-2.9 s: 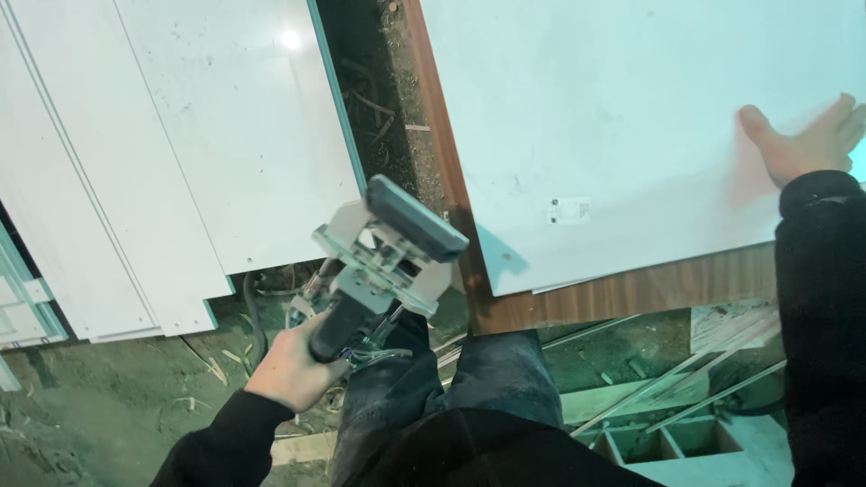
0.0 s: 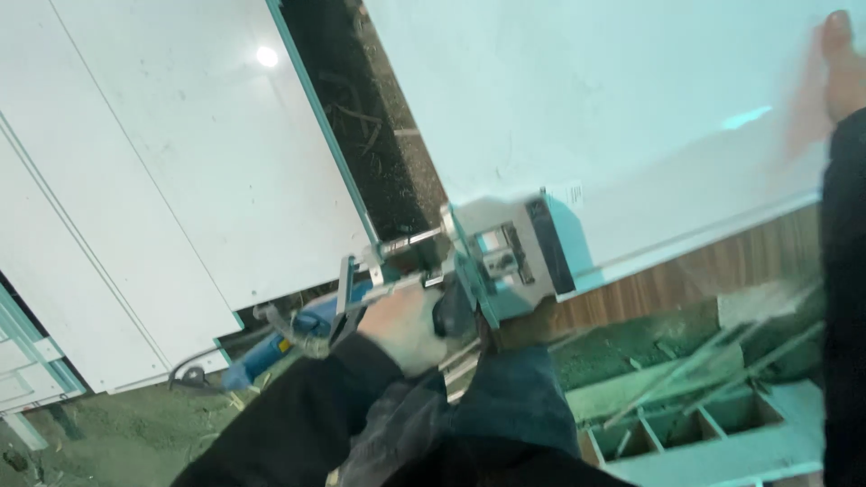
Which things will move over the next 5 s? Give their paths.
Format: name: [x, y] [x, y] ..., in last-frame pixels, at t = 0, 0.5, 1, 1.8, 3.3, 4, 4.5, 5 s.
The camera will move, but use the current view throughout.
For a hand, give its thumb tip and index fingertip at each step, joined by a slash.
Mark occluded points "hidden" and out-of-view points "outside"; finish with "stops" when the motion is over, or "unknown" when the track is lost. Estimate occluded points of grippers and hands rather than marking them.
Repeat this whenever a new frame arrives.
blue and silver side-hole drilling machine: [433, 271] [403, 274] [390, 281] [399, 274] [397, 263] [397, 264] [341, 279] [256, 314]
white grooved cabinet panel: [622, 68] [592, 79] [555, 93] [555, 93] [555, 93] [555, 93] [565, 91] [565, 87]
left hand: [441, 344]/[436, 337] [403, 340]/[399, 328] [390, 349]/[392, 336] [417, 329]/[409, 315] [413, 330]/[411, 314] [418, 332]/[416, 312] [316, 355]/[324, 331] [255, 384]/[255, 373]

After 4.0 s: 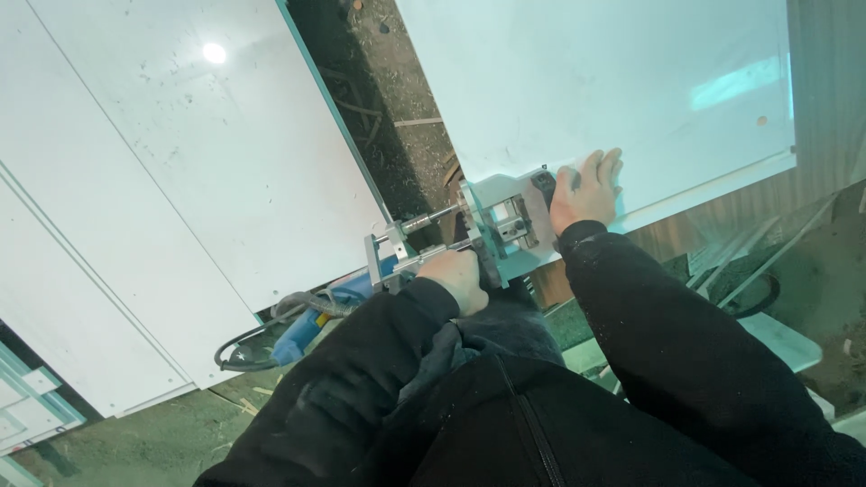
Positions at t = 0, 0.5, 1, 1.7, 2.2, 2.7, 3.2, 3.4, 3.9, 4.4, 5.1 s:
blue and silver side-hole drilling machine: [453, 241] [404, 259] [321, 302] [352, 308] [366, 310] [386, 287] [427, 284] [421, 279] [433, 289] [461, 268] [455, 263]
white grooved cabinet panel: [595, 68] [598, 78] [587, 72] [661, 91] [643, 85] [643, 97] [643, 105] [635, 107] [605, 95] [596, 80] [596, 80]
left hand: [485, 296]/[472, 281] [395, 329]/[391, 309] [332, 365]/[326, 357] [358, 385]/[351, 366] [366, 394]/[363, 378] [379, 362]/[375, 346] [431, 344]/[415, 335] [426, 339]/[414, 331] [467, 335]/[452, 335] [489, 313]/[477, 309] [491, 309]/[472, 298]
right hand: [567, 168]/[598, 156] [546, 224]/[557, 205] [531, 263]/[544, 235] [509, 191]/[532, 150] [471, 229]/[459, 204] [589, 299]/[573, 283] [558, 149]/[577, 110] [544, 157]/[564, 113] [495, 117]/[509, 72] [506, 120]/[511, 74] [534, 175]/[535, 154]

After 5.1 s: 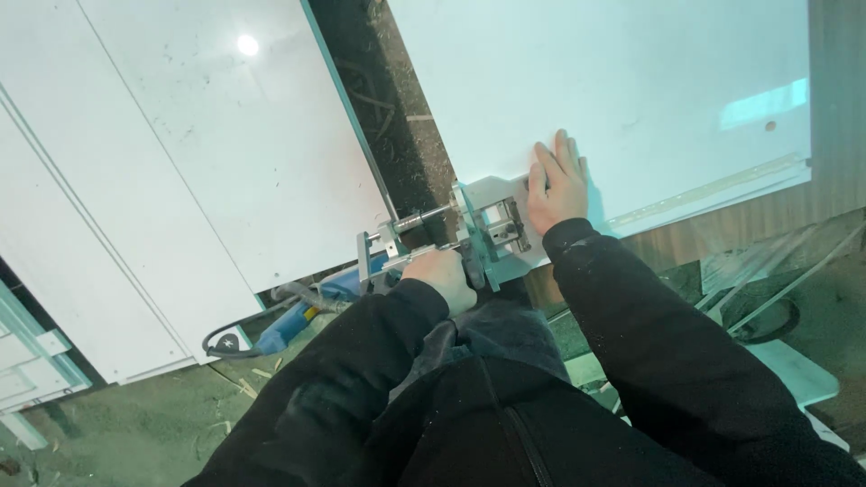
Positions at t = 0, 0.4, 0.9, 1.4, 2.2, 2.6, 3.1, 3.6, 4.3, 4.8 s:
blue and silver side-hole drilling machine: [444, 243] [446, 240] [442, 234] [390, 172] outside [351, 1] outside [315, 35] [237, 278] [314, 343]
white grooved cabinet panel: [609, 74] [609, 74] [609, 74] [606, 82] [628, 64] [626, 30] [626, 30] [626, 30] [621, 71] [560, 143]
left hand: [476, 291]/[459, 280] [479, 289]/[462, 281] [471, 289]/[459, 266] [397, 209]/[390, 201] [368, 17]/[361, 28] [376, 23]/[362, 42] [376, 6]/[365, 24] [300, 76]/[309, 89] [248, 343]/[253, 328] [328, 382]/[321, 372]
right hand: [535, 162]/[538, 141] [539, 163]/[542, 144] [548, 160]/[549, 142] [574, 198]/[607, 158] [597, 214]/[613, 188] outside outside outside [483, 185]/[495, 107] [490, 185]/[486, 122]

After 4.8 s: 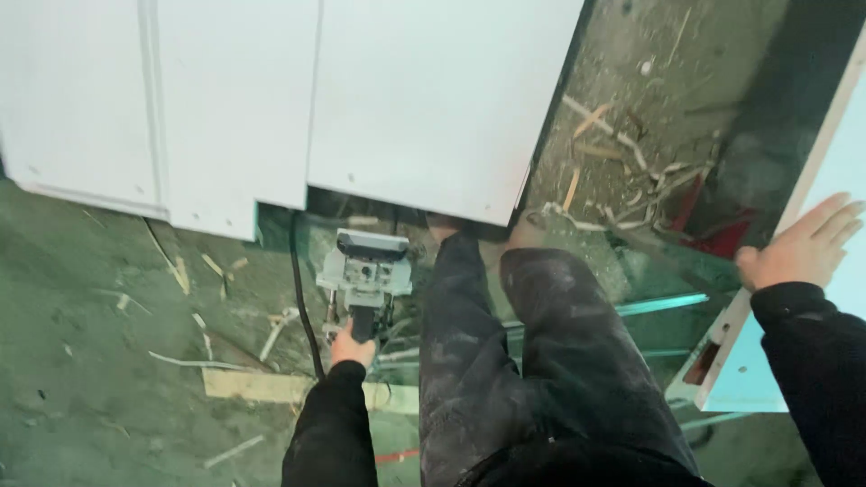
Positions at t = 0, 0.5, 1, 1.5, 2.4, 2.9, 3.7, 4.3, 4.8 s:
blue and silver side-hole drilling machine: [363, 287] [375, 276] [407, 241] stops
white grooved cabinet panel: [832, 257] [810, 256] [825, 266] [811, 283] [492, 161] [445, 74] [424, 73] [427, 72] [431, 70]
left hand: [371, 343]/[356, 323] [388, 309]/[380, 304] [437, 259]/[429, 251] [691, 255]/[652, 257] [282, 177]/[280, 193] [273, 88]/[265, 109] [321, 151]/[305, 168] [322, 146]/[308, 164] [331, 146]/[317, 163]
right hand: [746, 255]/[846, 204] [782, 323]/[763, 333] [730, 329]/[765, 297] [832, 413]/[819, 425] [620, 264]/[602, 295] [570, 180]/[567, 208] [521, 192]/[525, 214] [522, 186]/[525, 202] [522, 191]/[522, 201]

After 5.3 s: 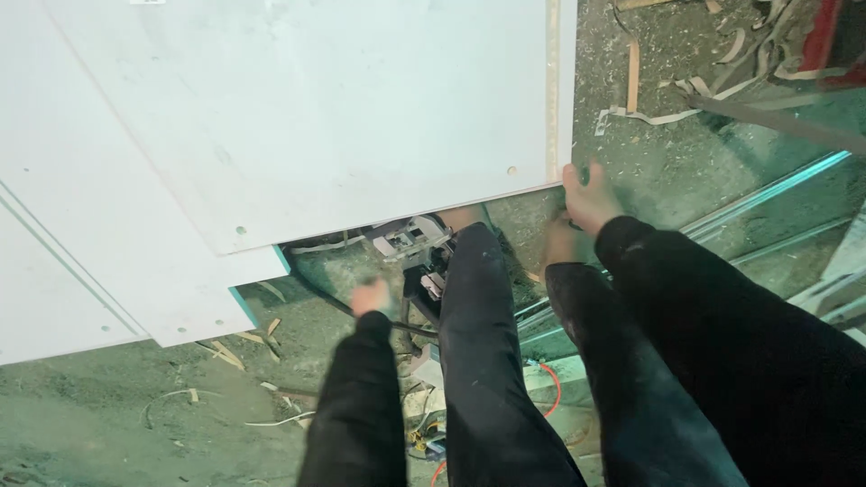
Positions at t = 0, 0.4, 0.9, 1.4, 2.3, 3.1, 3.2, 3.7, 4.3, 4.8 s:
blue and silver side-hole drilling machine: [422, 257] [422, 253] [419, 311] [626, 457] outside outside outside outside outside hidden
left hand: [378, 277]/[374, 289] [430, 297]/[413, 297] [437, 351]/[422, 349] outside outside outside outside outside outside unknown
right hand: [574, 162]/[595, 161] [610, 201]/[622, 177] [789, 331]/[762, 288] outside outside outside outside outside outside outside

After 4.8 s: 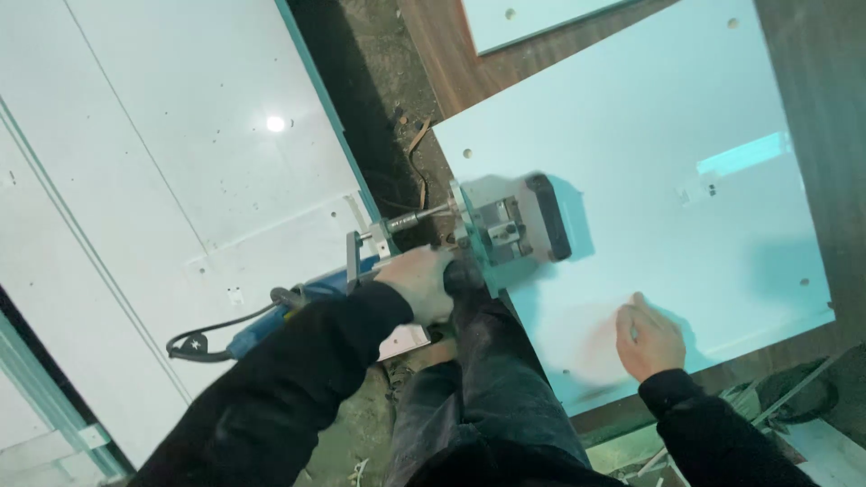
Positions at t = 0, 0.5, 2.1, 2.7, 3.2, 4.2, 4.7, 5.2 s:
blue and silver side-hole drilling machine: [440, 250] [412, 152] [401, 186] [411, 324] [385, 454] [406, 445] [491, 447] [504, 412]
white grooved cabinet panel: [636, 196] [646, 191] [646, 191] [719, 315] [681, 348] [649, 340] [653, 291] [647, 284]
left hand: [450, 300]/[446, 291] [416, 194]/[418, 189] [409, 247]/[398, 229] [383, 401]/[387, 358] outside outside outside [509, 464]/[503, 441]
right hand: [615, 312]/[619, 297] [535, 188]/[552, 160] [716, 149]/[788, 148] [766, 398]/[808, 430] [710, 419]/[720, 448] [644, 418]/[704, 415] [612, 345]/[681, 350] [610, 352]/[681, 340]

